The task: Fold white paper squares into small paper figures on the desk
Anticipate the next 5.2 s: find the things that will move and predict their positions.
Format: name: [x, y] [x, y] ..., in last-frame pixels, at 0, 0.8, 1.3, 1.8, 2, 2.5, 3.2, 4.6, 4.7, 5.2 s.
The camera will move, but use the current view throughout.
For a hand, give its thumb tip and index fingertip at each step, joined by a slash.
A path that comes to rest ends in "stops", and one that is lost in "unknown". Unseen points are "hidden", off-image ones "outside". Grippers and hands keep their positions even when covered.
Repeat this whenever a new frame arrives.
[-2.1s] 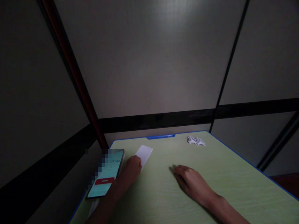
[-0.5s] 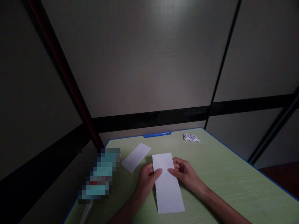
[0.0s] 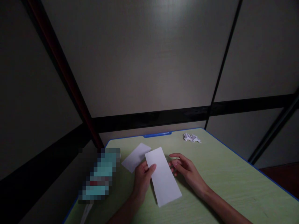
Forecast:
white paper sheet: [163, 176] [160, 173] [161, 168] [166, 169] [164, 169] [166, 171] [165, 173] stops
left hand: [158, 165]/[158, 161] [154, 163]/[155, 163] [160, 168]/[161, 164] [161, 173]/[166, 170] [161, 173]/[165, 170] [166, 172]/[170, 175] [156, 166]/[160, 170] [163, 170]/[165, 176] stops
right hand: [173, 162]/[170, 157] [168, 191]/[166, 184] [170, 178]/[170, 181] [170, 167]/[174, 173] [168, 167]/[172, 173] [170, 167]/[172, 174] [170, 169]/[174, 178] [170, 166]/[173, 175] stops

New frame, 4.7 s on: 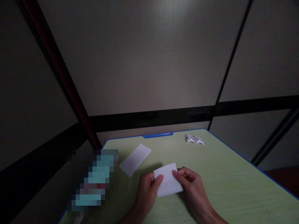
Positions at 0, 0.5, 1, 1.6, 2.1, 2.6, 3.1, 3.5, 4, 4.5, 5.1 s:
white paper sheet: [168, 180] [168, 180] [170, 185] [165, 179] [162, 172] [162, 172] [163, 173] [168, 175] [169, 194] [170, 194] [172, 188]
left hand: [165, 176]/[167, 182] [165, 175]/[168, 180] [168, 181]/[165, 192] [160, 172]/[151, 185] [156, 169]/[151, 181] [158, 169]/[153, 181] [158, 169]/[158, 180] [165, 175]/[165, 185] [169, 181]/[163, 186] [163, 175]/[156, 187] [165, 174]/[159, 185]
right hand: [174, 171]/[177, 181] [173, 172]/[177, 182] [170, 176]/[184, 174] [169, 181]/[179, 170] [172, 172]/[183, 178] [169, 174]/[167, 170] [170, 175]/[171, 156] [174, 166]/[172, 171] [168, 182]/[172, 188] [184, 186]/[184, 191] [175, 173]/[180, 184]

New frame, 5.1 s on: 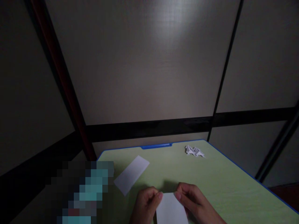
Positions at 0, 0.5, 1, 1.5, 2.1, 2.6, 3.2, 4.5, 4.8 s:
white paper sheet: [171, 210] [174, 214] [188, 206] [177, 210] [165, 191] [167, 196] [168, 192] stops
right hand: [174, 192]/[181, 205] [173, 201]/[179, 210] [185, 181]/[194, 192] [178, 185]/[186, 198] [179, 187]/[173, 188] [178, 206]/[176, 200] [174, 187]/[181, 200] [172, 186]/[175, 195] [174, 187]/[175, 196]

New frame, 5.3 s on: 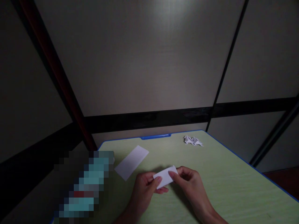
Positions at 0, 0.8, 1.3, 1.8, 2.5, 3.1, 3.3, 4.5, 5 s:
white paper sheet: [165, 177] [169, 184] [167, 183] [168, 183] [166, 187] [162, 197] [158, 189] [173, 199] [178, 187]
left hand: [165, 176]/[167, 180] [168, 185]/[167, 193] [169, 183]/[171, 191] [171, 185]/[174, 191] [169, 184]/[171, 195] [159, 172]/[156, 190] [155, 170]/[154, 188] [166, 188]/[167, 197] [161, 180]/[164, 195]
right hand: [170, 172]/[174, 179] [170, 175]/[181, 166] [166, 181]/[174, 183] [172, 168]/[174, 183] [167, 176]/[165, 187] [161, 180]/[162, 202] [162, 182]/[167, 193] [171, 181]/[179, 189] [177, 171]/[182, 183]

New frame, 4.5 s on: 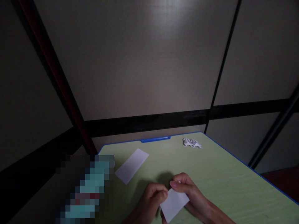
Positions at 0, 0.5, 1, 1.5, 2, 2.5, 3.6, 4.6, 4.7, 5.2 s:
white paper sheet: [174, 202] [178, 190] [165, 196] [156, 188] [159, 180] [164, 190] [170, 199] stops
left hand: [167, 191]/[167, 200] [161, 184]/[164, 198] [162, 177]/[159, 190] [146, 172]/[146, 186] [160, 176]/[160, 175] [175, 197]/[170, 191] [178, 214]/[178, 196] [169, 198]/[171, 213] [169, 197]/[172, 214] [169, 194]/[173, 208]
right hand: [171, 184]/[179, 192] [176, 174]/[182, 186] [165, 183]/[166, 195] [166, 184]/[173, 196] [165, 180]/[170, 193] [168, 185]/[176, 187] [167, 200]/[176, 194] [169, 195]/[178, 189] [170, 196]/[177, 189] [171, 193]/[169, 182]

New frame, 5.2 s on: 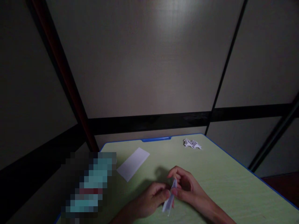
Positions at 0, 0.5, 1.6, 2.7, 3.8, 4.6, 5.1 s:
white paper sheet: [171, 197] [172, 196] [172, 197] [170, 191] [165, 182] stops
left hand: [170, 190]/[173, 204] [171, 193]/[173, 202] [175, 195]/[174, 202] [171, 190]/[175, 194] [162, 174]/[160, 184] [162, 179]/[160, 172] [164, 179]/[164, 179]
right hand: [172, 190]/[170, 180] [172, 188]/[168, 175] [173, 191]/[168, 175] [170, 208]/[167, 172] [171, 180]/[175, 181] [170, 185]/[173, 190] [169, 178]/[170, 189]

